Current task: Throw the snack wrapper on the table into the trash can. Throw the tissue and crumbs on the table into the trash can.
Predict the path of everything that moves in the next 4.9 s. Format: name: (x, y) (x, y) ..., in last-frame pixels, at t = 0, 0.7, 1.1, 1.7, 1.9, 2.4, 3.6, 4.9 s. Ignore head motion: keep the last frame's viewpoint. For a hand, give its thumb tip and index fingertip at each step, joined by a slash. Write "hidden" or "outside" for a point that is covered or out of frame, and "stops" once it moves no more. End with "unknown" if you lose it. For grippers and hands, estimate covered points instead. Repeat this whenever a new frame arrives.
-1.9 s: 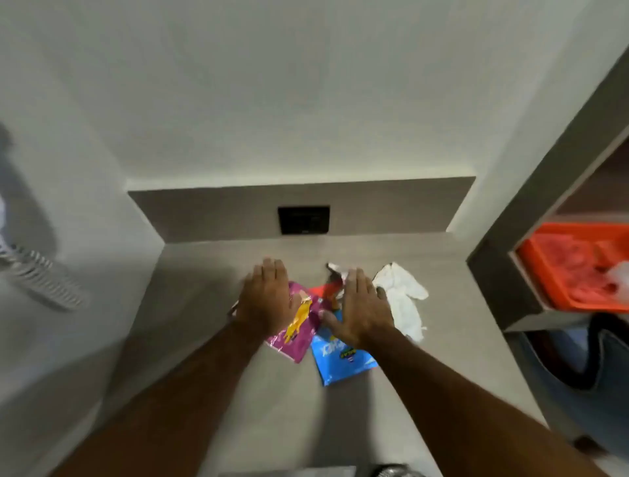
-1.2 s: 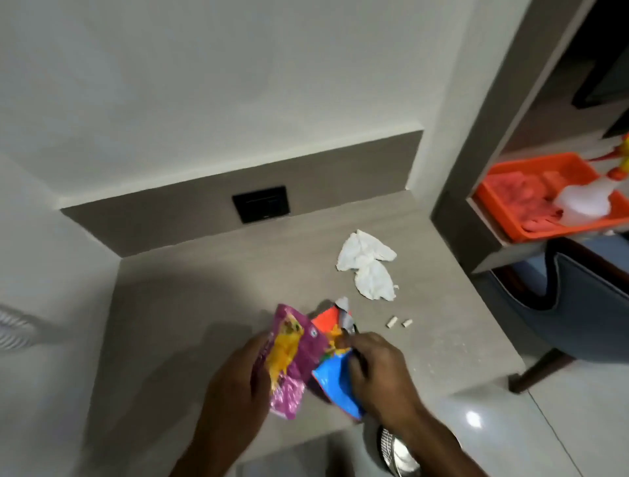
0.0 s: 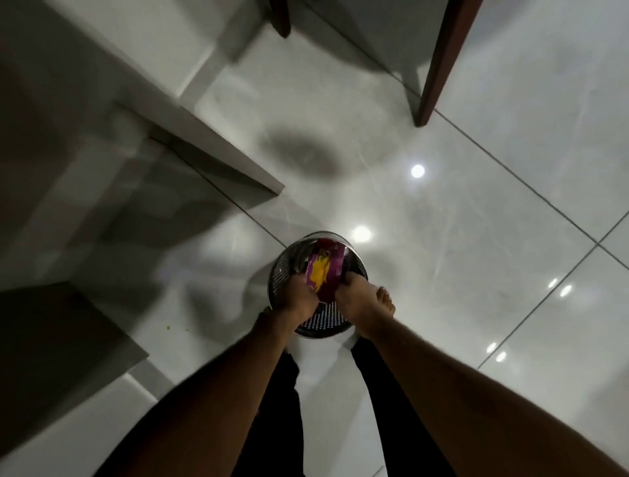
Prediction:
bunch of purple, blue and orange snack wrappers: (324, 268) (305, 294) stops
white tissue: hidden hidden hidden hidden hidden (300, 298) (316, 277) (316, 277)
white tissue: outside outside outside hidden (363, 195) (357, 302) hidden hidden
small white stick-shaped scrap: outside outside outside outside outside outside outside (227, 325)
small white stick-shaped scrap: outside outside outside outside outside outside outside (320, 320)

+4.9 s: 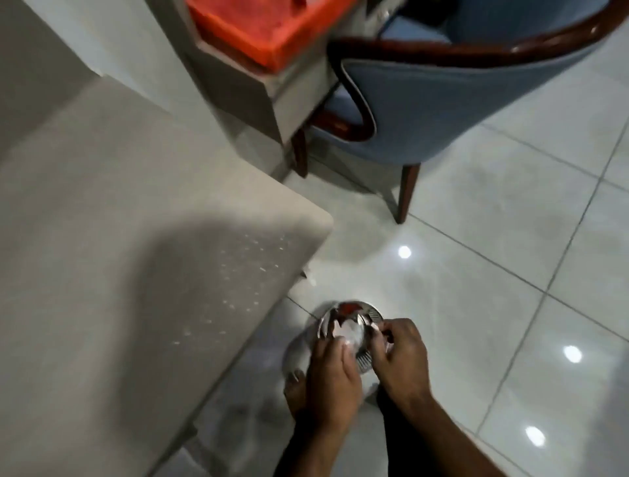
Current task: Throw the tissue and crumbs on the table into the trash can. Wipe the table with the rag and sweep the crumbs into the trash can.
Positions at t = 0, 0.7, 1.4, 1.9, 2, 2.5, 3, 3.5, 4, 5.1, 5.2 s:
red rag: (251, 14) (251, 14) (251, 14) outside outside outside (418, 264) (386, 340) (410, 344) (320, 359) (324, 312)
perforated steel trash can: (351, 335) (351, 335) (351, 335) (351, 335) (351, 335) (351, 335) (351, 335) (350, 337) (355, 349) (299, 377) (298, 376)
left hand: (346, 347)/(350, 349) (357, 327)/(351, 319) (227, 118)/(171, 100) (226, 140)/(166, 110) (227, 140)/(166, 109) (222, 138)/(164, 112) (391, 228)/(387, 183) (337, 347)/(312, 352) (340, 374)/(327, 353) (265, 403)/(286, 390) (258, 409)/(279, 392)
right hand: (378, 334)/(378, 334) (388, 332)/(384, 325) (317, 48)/outside (234, 10)/outside unknown

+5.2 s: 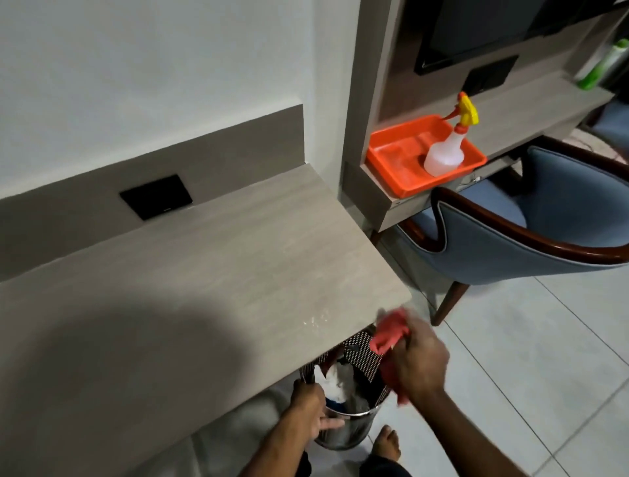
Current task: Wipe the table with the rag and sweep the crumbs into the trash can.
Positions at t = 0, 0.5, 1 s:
red rag: (391, 346) (325, 355) (412, 370)
perforated steel trash can: (346, 386) (322, 420) (362, 394)
left hand: (320, 390)/(333, 388) (310, 378)/(321, 391) (339, 379)/(340, 391)
right hand: (404, 336)/(399, 310) (321, 400)/(310, 378) (406, 401)/(399, 372)

